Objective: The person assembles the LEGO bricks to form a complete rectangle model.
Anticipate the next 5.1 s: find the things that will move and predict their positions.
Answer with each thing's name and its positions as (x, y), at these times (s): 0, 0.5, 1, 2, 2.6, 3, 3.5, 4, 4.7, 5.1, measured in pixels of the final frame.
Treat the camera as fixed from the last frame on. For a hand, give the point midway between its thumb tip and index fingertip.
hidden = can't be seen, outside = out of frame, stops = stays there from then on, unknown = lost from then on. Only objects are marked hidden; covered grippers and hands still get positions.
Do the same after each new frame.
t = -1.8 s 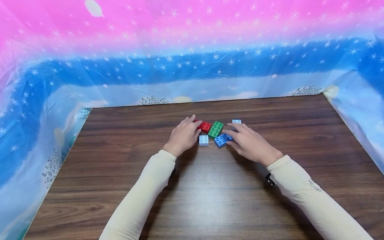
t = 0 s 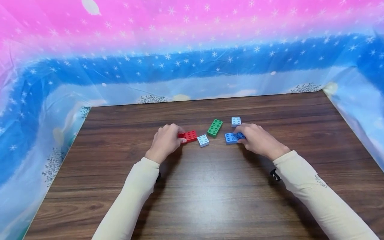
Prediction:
red 2x4 LEGO brick: (188, 137) (187, 144) (192, 153) (204, 145) stops
blue 2x4 LEGO brick: (233, 137) (234, 139) (233, 141) (228, 143) stops
left hand: (183, 136) (181, 143) (187, 151) (199, 144) (201, 143) (202, 142) (202, 143) (202, 143) (197, 140) (194, 138)
right hand: (231, 136) (231, 138) (230, 140) (225, 142) (223, 142) (222, 142) (222, 143) (222, 142) (219, 137) (218, 127)

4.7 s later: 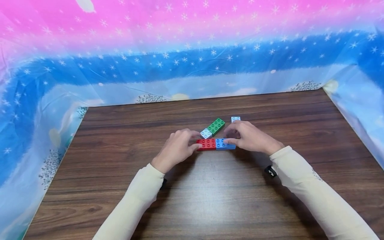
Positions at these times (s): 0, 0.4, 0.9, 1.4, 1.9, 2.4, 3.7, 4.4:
right hand: (219, 137) (218, 127) (212, 126) (212, 126) (213, 125) (214, 124) (218, 121) (217, 130)

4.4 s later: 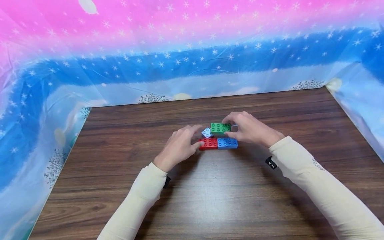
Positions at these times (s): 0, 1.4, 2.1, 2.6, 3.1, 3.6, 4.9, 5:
green 2x4 LEGO brick: (220, 129) (219, 139) stops
left hand: (200, 135) (206, 139) stops
right hand: (219, 129) (217, 139) stops

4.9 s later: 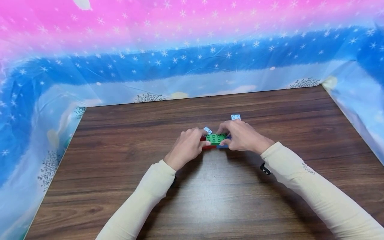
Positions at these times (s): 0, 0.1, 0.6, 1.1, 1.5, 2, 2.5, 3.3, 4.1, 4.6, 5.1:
pale blue 2x2 LEGO brick: (236, 117) (236, 117) (236, 117) (236, 117) (235, 119) (236, 119) (236, 120) (235, 126) (233, 135) stops
right hand: (214, 140) (214, 140) (214, 139) (222, 128) (229, 121) (231, 119) (230, 119) (230, 127) (228, 135) stops

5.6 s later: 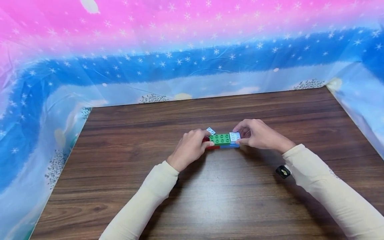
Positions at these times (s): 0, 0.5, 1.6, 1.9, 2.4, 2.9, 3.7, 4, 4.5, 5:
left hand: (208, 139) (208, 139) (208, 139) (208, 138) (209, 138) (208, 137) (202, 129) (203, 130) (204, 130) (200, 129)

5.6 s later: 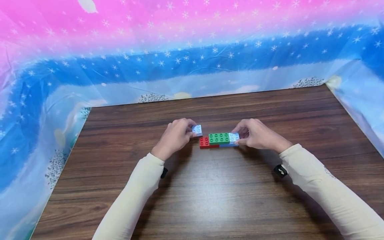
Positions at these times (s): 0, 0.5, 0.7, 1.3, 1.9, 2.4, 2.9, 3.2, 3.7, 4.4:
red 2x4 LEGO brick: (207, 144) (207, 144) (207, 144) (207, 144) (207, 144) (207, 144) (210, 146) (210, 145) (209, 141) (209, 135)
blue 2x4 LEGO brick: (229, 145) (229, 145) (229, 145) (229, 145) (229, 145) (229, 145) (229, 145) (229, 144) (228, 139) (228, 133)
green 2x4 LEGO brick: (219, 138) (219, 138) (219, 138) (219, 138) (219, 138) (219, 138) (219, 138) (219, 136) (218, 133) (218, 128)
pale blue 2x2 LEGO brick: (197, 130) (198, 135) (200, 136) (203, 138) (204, 139) (204, 139) (204, 139) (204, 137) (204, 134) (203, 129)
pale blue 2x2 LEGO brick: (234, 137) (234, 138) (234, 138) (234, 138) (234, 138) (234, 137) (234, 137) (233, 135) (233, 131) (232, 127)
left hand: (193, 129) (194, 134) (196, 136) (198, 138) (199, 138) (200, 139) (200, 138) (200, 137) (200, 133) (200, 127)
right hand: (229, 138) (229, 138) (229, 138) (229, 137) (229, 137) (229, 137) (229, 138) (228, 135) (227, 130) (227, 126)

